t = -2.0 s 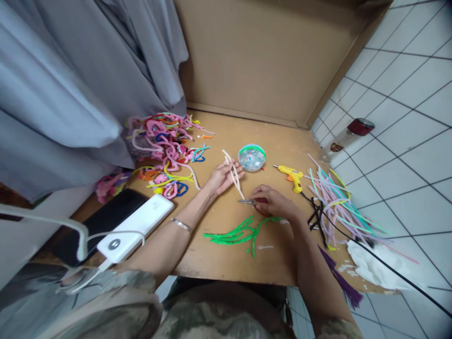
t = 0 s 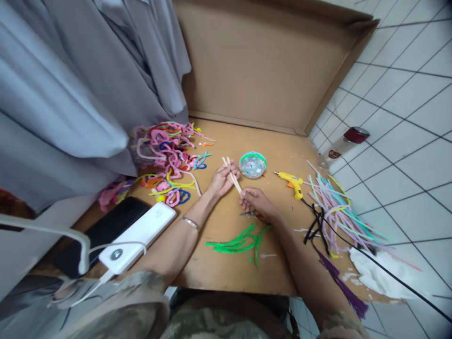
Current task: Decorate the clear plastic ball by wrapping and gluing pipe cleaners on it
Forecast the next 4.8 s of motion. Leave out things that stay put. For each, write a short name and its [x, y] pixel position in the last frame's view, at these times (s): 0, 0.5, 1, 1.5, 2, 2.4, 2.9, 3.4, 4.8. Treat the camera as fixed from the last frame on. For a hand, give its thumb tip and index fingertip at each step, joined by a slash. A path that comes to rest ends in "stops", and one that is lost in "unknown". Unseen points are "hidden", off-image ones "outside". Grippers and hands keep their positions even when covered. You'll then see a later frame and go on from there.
pale peach pipe cleaner: [234, 176] [235, 176] [238, 173] [240, 172] [241, 172] [241, 172] [243, 172] [249, 168] [257, 179]
pale peach pipe cleaner: [232, 176] [233, 176] [236, 173] [238, 173] [239, 172] [240, 172] [242, 173] [243, 174] [234, 215]
left hand: [234, 164]/[233, 162] [232, 159]/[232, 163] [230, 156]/[229, 162] [231, 158]/[231, 164] [232, 158]/[231, 164] [232, 159]/[232, 163] [234, 158]/[234, 164] [231, 157]/[233, 159] [253, 178]/[250, 185]
right hand: [238, 193]/[241, 201] [245, 192]/[244, 197] [247, 185]/[248, 188] [251, 182]/[255, 180] [261, 176]/[258, 179] [260, 177]/[259, 181] [260, 182]/[265, 180] [263, 185]/[261, 183] [264, 177]/[263, 179]

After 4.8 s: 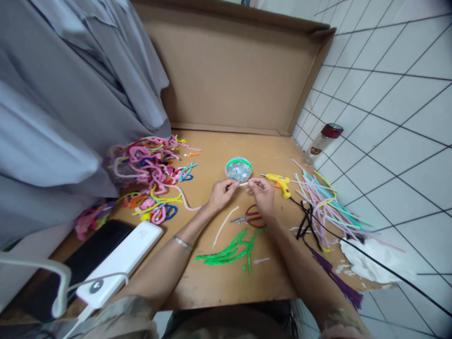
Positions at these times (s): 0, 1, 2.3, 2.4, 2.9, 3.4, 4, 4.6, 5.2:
pale peach pipe cleaner: [243, 184] [238, 162] [234, 162] [236, 158] [233, 158] [216, 190] [216, 224] [224, 197] [215, 193]
pale peach pipe cleaner: [225, 223] [225, 223] [225, 223] [225, 223] [225, 223] [225, 223] [225, 223] [214, 209] [207, 211]
left hand: [239, 183]/[237, 191] [220, 166]/[223, 167] [219, 163]/[221, 163] [220, 164]/[223, 165] [218, 165]/[219, 167] [206, 161]/[208, 167] [210, 164]/[210, 167] [222, 167]/[224, 176] [231, 183]/[233, 184]
right hand: [248, 181]/[249, 183] [259, 173]/[255, 173] [255, 166]/[248, 166] [256, 166]/[249, 166] [250, 168]/[245, 169] [233, 193]/[233, 193] [241, 206]/[236, 210] [243, 186]/[240, 189] [214, 203]/[216, 201]

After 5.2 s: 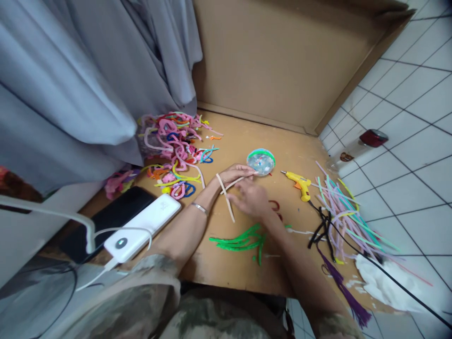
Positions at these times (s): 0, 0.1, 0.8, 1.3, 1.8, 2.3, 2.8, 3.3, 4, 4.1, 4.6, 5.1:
pale peach pipe cleaner: [235, 182] [236, 182] [248, 177] [249, 180] [253, 181] [253, 182] [266, 183] [282, 180] [286, 174] [286, 174] [285, 169] [285, 170]
pale peach pipe cleaner: [227, 198] [226, 191] [255, 169] [252, 181] [256, 183] [256, 184] [269, 184] [284, 182] [288, 177] [287, 176] [286, 171] [287, 173]
left hand: [254, 175]/[254, 176] [255, 173]/[255, 175] [258, 156]/[255, 163] [261, 158]/[255, 165] [269, 166]/[262, 172] [271, 168]/[261, 174] [277, 180]/[273, 186] [280, 194]/[280, 193] [273, 198]/[281, 188] [273, 198]/[281, 187] [272, 194]/[280, 181] [269, 193]/[277, 176]
right hand: [233, 192]/[234, 189] [228, 199]/[228, 197] [251, 177]/[245, 187] [258, 173]/[256, 175] [268, 169]/[266, 171] [269, 168]/[267, 170] [287, 166]/[285, 170] [300, 163]/[299, 170] [304, 161]/[303, 169] [304, 161]/[303, 168] [309, 156]/[304, 166] [295, 160]/[295, 161]

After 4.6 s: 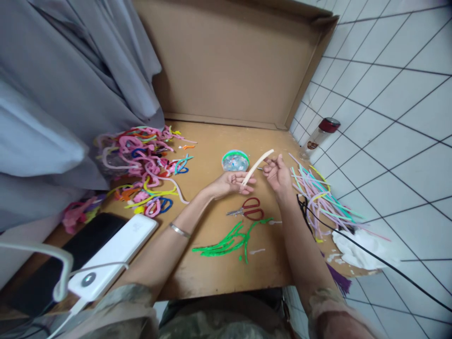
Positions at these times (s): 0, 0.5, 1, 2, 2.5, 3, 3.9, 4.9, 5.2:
pale peach pipe cleaner: [256, 165] [256, 166] [240, 152] [229, 164] [225, 158] [226, 160] [230, 159] [234, 168] [234, 169]
pale peach pipe cleaner: [256, 167] [257, 168] [254, 178] [230, 221] stops
left hand: [247, 191]/[253, 177] [244, 191]/[251, 173] [232, 177]/[239, 162] [238, 159]/[234, 159] [219, 142]/[220, 150] [223, 146]/[222, 153] [204, 142]/[212, 146] [240, 167]/[239, 176] [241, 168]/[239, 176]
right hand: [276, 150]/[273, 159] [262, 155]/[263, 156] [262, 167]/[260, 165] [236, 172]/[236, 180] [244, 165]/[243, 165] [247, 163]/[247, 164] [249, 165]/[249, 169] [242, 167]/[241, 173] [243, 169]/[241, 174]

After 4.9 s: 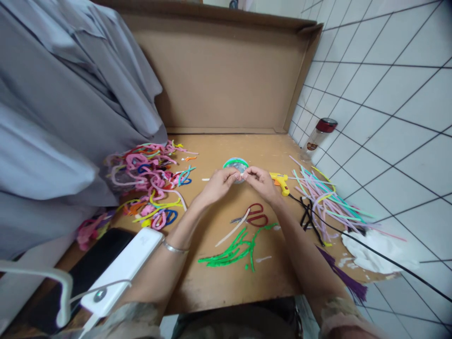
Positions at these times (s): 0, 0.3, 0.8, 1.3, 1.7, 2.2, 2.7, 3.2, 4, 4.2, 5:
pale peach pipe cleaner: [234, 176] [234, 177] [235, 177] [227, 177] [229, 177] [220, 174] [228, 169] [230, 167] [236, 159] stops
left hand: [240, 175]/[240, 183] [241, 175]/[239, 184] [240, 175]/[240, 181] [240, 175]/[239, 179] [241, 176]/[241, 178] [233, 172]/[234, 173] [243, 170]/[244, 169] [241, 167]/[244, 168] [219, 161]/[218, 164] [222, 164]/[220, 167] [223, 172]/[221, 174]
right hand: [241, 175]/[241, 180] [243, 176]/[241, 181] [243, 175]/[246, 180] [244, 174]/[245, 178] [243, 175]/[246, 179] [257, 166]/[258, 170] [252, 170]/[251, 166] [250, 168]/[249, 171] [256, 164]/[257, 168] [253, 166]/[254, 170] [248, 169]/[249, 172]

